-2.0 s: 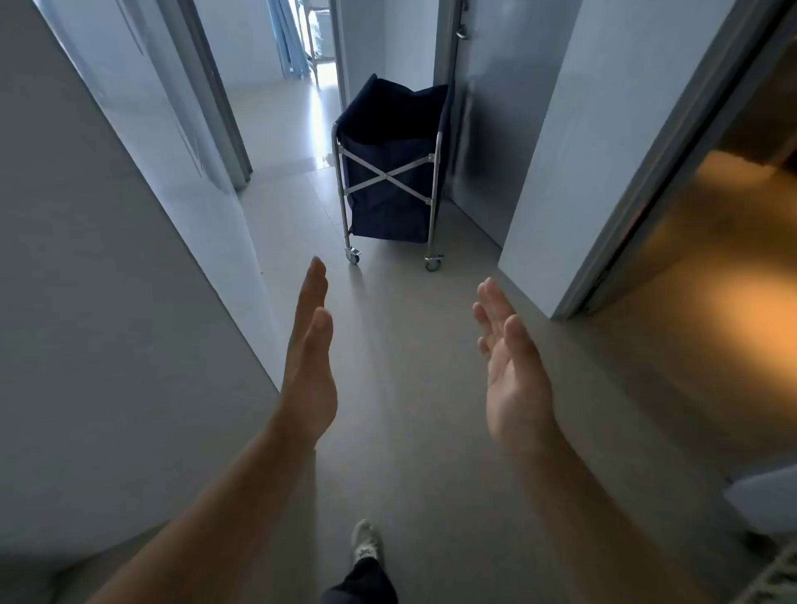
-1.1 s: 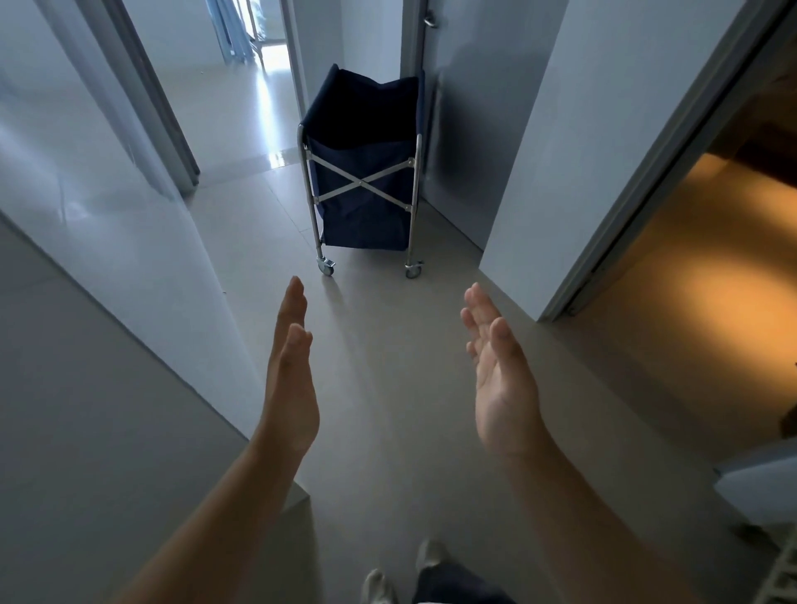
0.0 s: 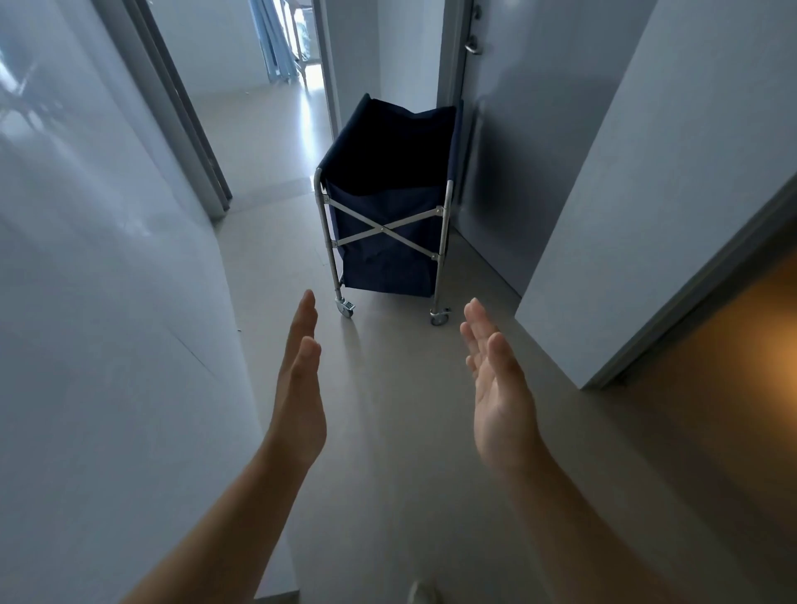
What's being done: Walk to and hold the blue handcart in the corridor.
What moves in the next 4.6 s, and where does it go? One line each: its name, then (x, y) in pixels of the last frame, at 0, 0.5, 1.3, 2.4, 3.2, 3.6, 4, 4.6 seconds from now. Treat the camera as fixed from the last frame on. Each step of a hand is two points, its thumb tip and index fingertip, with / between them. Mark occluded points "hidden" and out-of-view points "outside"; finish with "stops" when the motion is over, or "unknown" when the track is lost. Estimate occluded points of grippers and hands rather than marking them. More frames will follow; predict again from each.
left hand: (315, 337)/(315, 289) (331, 273)/(328, 247) (292, 156)/(301, 159) (322, 105)/(328, 113) (339, 88)/(342, 88) (332, 73)/(338, 67) (329, 50)/(329, 50) (348, 155)/(338, 138)
right hand: (486, 339)/(463, 299) (470, 277)/(452, 258) (385, 165)/(387, 168) (389, 117)/(391, 126) (419, 88)/(420, 90) (415, 69)/(419, 72) (411, 54)/(419, 56) (432, 169)/(450, 161)

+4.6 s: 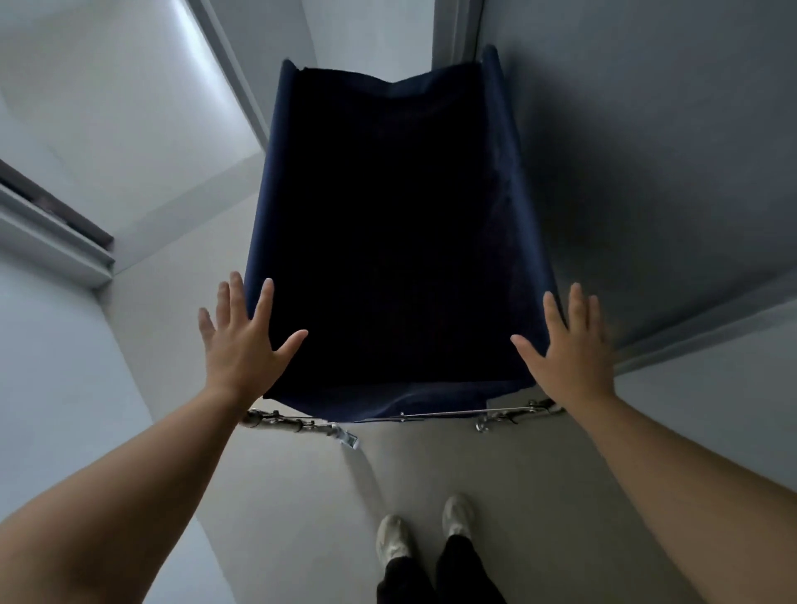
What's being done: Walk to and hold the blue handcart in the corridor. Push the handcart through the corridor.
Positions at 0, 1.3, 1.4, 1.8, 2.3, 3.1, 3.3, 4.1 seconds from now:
blue fabric handcart: (398, 255) (395, 268) (394, 270) (384, 286) (376, 308) (375, 325) (375, 336) (368, 372)
left hand: (301, 330)/(263, 285) (292, 379)/(259, 331) (291, 383)/(256, 335) (272, 405)/(241, 362) (253, 449)/(225, 409) (261, 483)/(241, 437) (264, 506)/(242, 457) (284, 565)/(252, 522)
right hand: (516, 337)/(550, 297) (509, 373)/(546, 326) (501, 372)/(545, 330) (489, 402)/(521, 361) (487, 438)/(517, 394) (484, 459)/(503, 418) (491, 474)/(508, 432) (510, 505)/(521, 463)

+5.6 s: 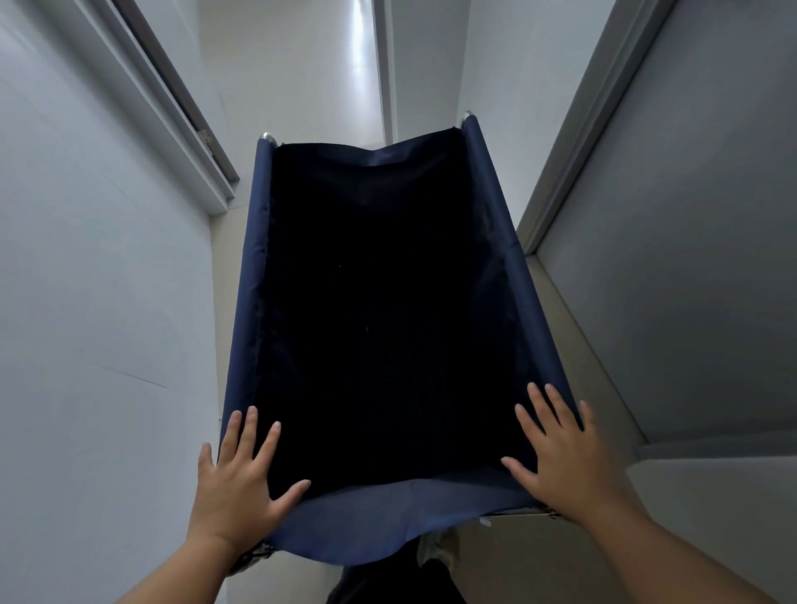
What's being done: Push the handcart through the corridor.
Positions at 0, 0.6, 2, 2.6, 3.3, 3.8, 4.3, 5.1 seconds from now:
blue fabric handcart: (386, 342) (373, 325) (333, 252) (321, 225) (317, 184) (313, 157) (306, 132) (290, 93)
left hand: (306, 471)/(272, 439) (302, 452)/(266, 431) (276, 353)/(247, 348) (267, 310)/(241, 313) (262, 262)/(236, 266) (259, 227)/(234, 234) (253, 212)/(229, 203) (243, 145)/(226, 156)
right hand: (509, 462)/(528, 425) (497, 421)/(515, 390) (448, 324)/(468, 303) (429, 285)/(448, 267) (411, 238)/(430, 226) (400, 208)/(417, 197) (385, 176)/(404, 167) (368, 135)/(387, 130)

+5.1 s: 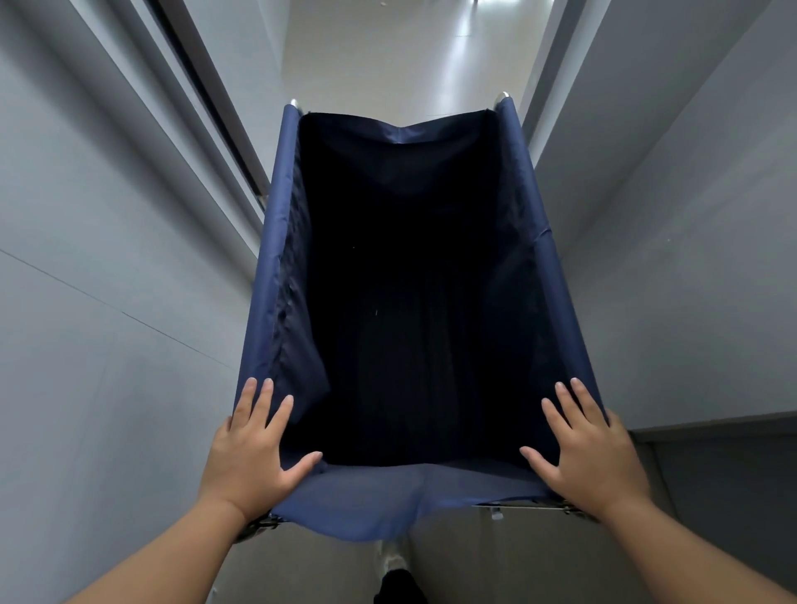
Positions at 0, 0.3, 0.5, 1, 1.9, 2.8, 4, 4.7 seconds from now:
blue fabric handcart: (407, 321) (404, 292) (401, 273) (404, 227) (403, 170) (393, 125) (381, 67) (383, 40)
left hand: (319, 444)/(287, 407) (319, 411)/(291, 368) (321, 385)/(292, 345) (325, 330)/(297, 295) (329, 259)/(302, 232) (329, 207)/(304, 187) (325, 132)/(304, 117) (330, 94)/(308, 90)
right hand: (529, 448)/(551, 412) (521, 407)/(545, 375) (516, 381)/(540, 351) (506, 325)/(529, 301) (492, 251)/(512, 236) (481, 200)/(497, 187) (457, 127)/(475, 119) (453, 95)/(469, 89)

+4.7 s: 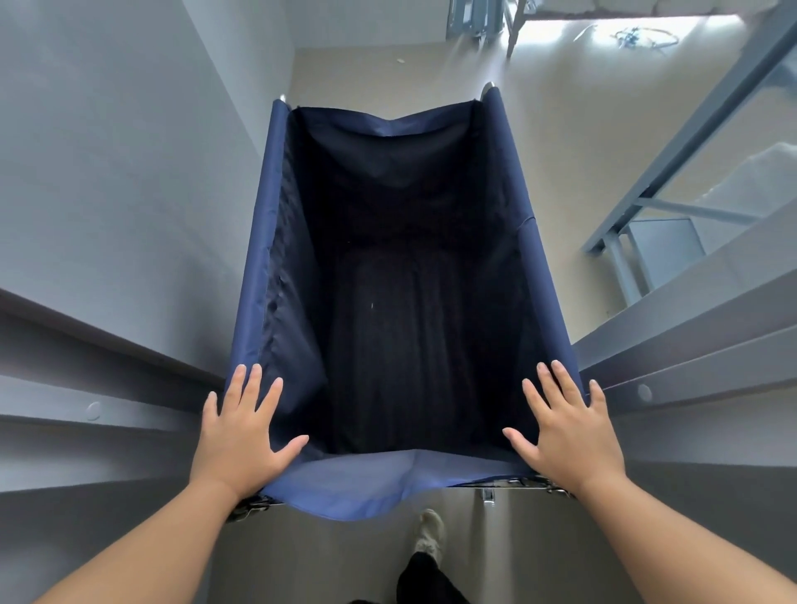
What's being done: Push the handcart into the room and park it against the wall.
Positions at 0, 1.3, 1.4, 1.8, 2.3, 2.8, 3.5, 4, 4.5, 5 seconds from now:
blue fabric handcart: (396, 309) (395, 191) (393, 185) (389, 161) (392, 126) (399, 91) (407, 54) (416, 32) (424, 8) outside
left hand: (305, 433)/(275, 390) (315, 289)/(291, 258) (316, 282)/(292, 251) (319, 249)/(297, 222) (325, 206)/(303, 184) (337, 165)/(314, 149) (352, 119)/(328, 109) (371, 90)/(346, 86) (392, 50)/(364, 66) (415, 23)/(386, 45)
right hand: (513, 430)/(535, 390) (488, 284)/(509, 260) (486, 278)/(508, 254) (481, 243)/(503, 224) (477, 200)/(496, 185) (479, 158)/(497, 148) (482, 112)/(497, 103) (493, 85)/(506, 78) (504, 60)/(514, 53) (518, 34)/(526, 28)

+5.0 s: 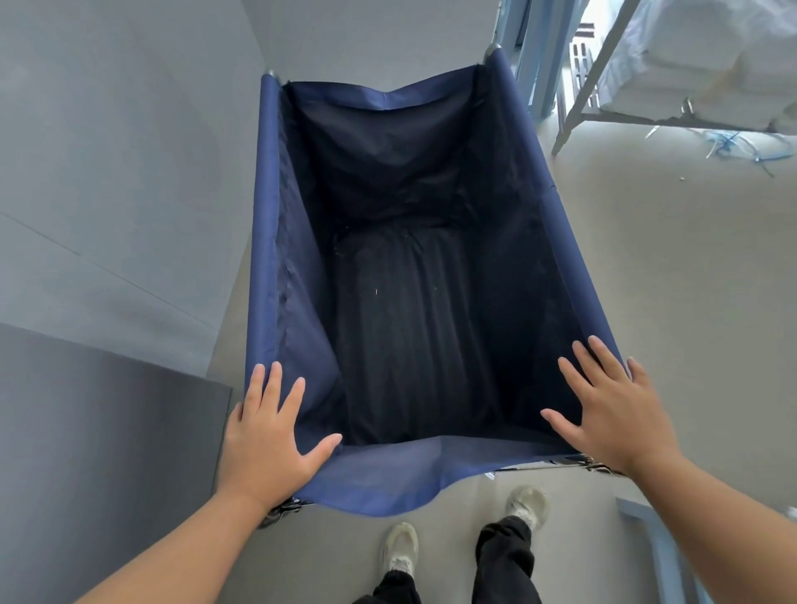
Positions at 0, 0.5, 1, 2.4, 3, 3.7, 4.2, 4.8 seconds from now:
blue fabric handcart: (411, 291) (459, 232) (492, 197) (519, 135) (531, 121) (563, 92) (572, 74) (563, 59)
left hand: (337, 423)/(298, 392) (415, 359)/(361, 349) (466, 315)/(405, 313) (536, 236)/(476, 253) (566, 216)/(507, 236) (605, 178)/(543, 211) (625, 151)/(563, 187) (627, 128)/(571, 166)
right hand: (549, 411)/(570, 366) (597, 327)/(606, 293) (627, 269)/(629, 240) (665, 183)/(657, 163) (674, 158)/(663, 138) (687, 117)/(666, 100) (686, 91)/(662, 75) (673, 65)/(648, 51)

